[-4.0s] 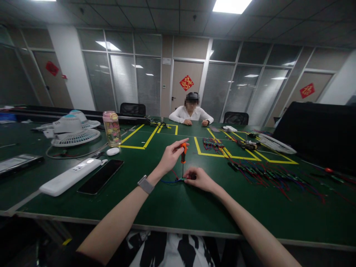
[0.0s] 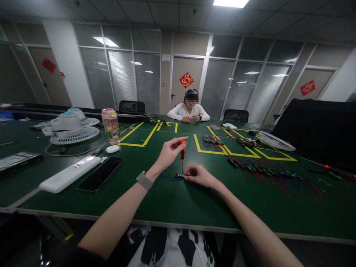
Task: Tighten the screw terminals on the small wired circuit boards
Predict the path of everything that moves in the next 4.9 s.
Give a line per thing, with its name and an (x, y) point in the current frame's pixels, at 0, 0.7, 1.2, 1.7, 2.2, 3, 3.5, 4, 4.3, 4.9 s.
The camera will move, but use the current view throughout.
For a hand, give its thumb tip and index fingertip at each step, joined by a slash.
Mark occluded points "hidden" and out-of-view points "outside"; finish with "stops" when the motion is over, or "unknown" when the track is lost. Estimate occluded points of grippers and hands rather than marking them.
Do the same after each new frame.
orange and black screwdriver: (182, 154) (182, 153) (182, 153) (182, 153) (184, 153) (183, 153) (181, 153) (185, 159) (184, 162) (182, 153)
left hand: (186, 144)/(189, 138) (187, 146)/(189, 138) (184, 143)/(189, 136) (186, 146)/(189, 137) (185, 145)/(190, 136) (186, 145)/(189, 137) (185, 144)/(188, 138) (190, 151)/(195, 141) (192, 152)/(193, 146) (187, 147)/(188, 138)

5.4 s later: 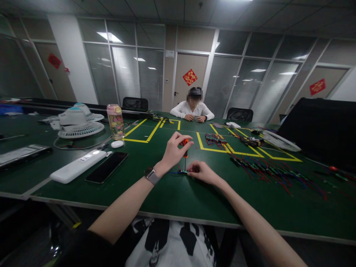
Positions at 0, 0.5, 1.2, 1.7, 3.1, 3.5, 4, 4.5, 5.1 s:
orange and black screwdriver: (186, 151) (183, 148) (173, 139) (184, 162) (181, 158) (181, 158) (178, 150) (179, 151) (182, 150)
small wired circuit board: (183, 172) (183, 171) (185, 171) (189, 171) (184, 168) (187, 170) (196, 163) (227, 159) hidden
left hand: (192, 142)/(192, 139) (187, 142)/(187, 133) (171, 130)/(168, 122) (185, 175)/(184, 170) (183, 167)/(181, 166) (182, 167)/(183, 166) (182, 155)/(182, 155) (184, 155)/(184, 156) (187, 155)/(187, 156)
right hand: (188, 174)/(187, 172) (186, 173)/(185, 171) (188, 166)/(188, 168) (190, 164)/(188, 164) (185, 169)/(182, 168) (186, 176)/(185, 167) (196, 165)/(195, 163) (226, 158)/(225, 159) (209, 140)/(209, 141)

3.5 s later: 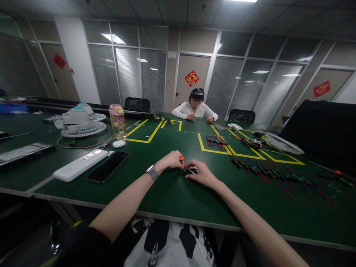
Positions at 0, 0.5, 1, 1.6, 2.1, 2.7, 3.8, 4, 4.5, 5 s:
orange and black screwdriver: (181, 159) (179, 151) (180, 151) (183, 151) (185, 155) (177, 136) (181, 147) (181, 148) stops
small wired circuit board: (188, 171) (196, 164) (228, 161) hidden hidden (228, 161) stops
small wired circuit board: hidden hidden hidden hidden (208, 140) (184, 156) (180, 170) stops
left hand: (183, 168)/(183, 167) (183, 155)/(183, 156) (185, 156)/(185, 157) (188, 156)/(188, 157) (191, 158)/(192, 160) (180, 135)/(184, 135) (184, 136)/(184, 138) (186, 138)/(186, 140) (189, 142)/(192, 137) (190, 143)/(190, 137)
right hand: (187, 177)/(186, 168) (196, 166)/(196, 165) (227, 160)/(226, 161) (210, 142)/(211, 142) (202, 143)/(205, 141) (186, 156)/(183, 151) (185, 171)/(181, 168) stops

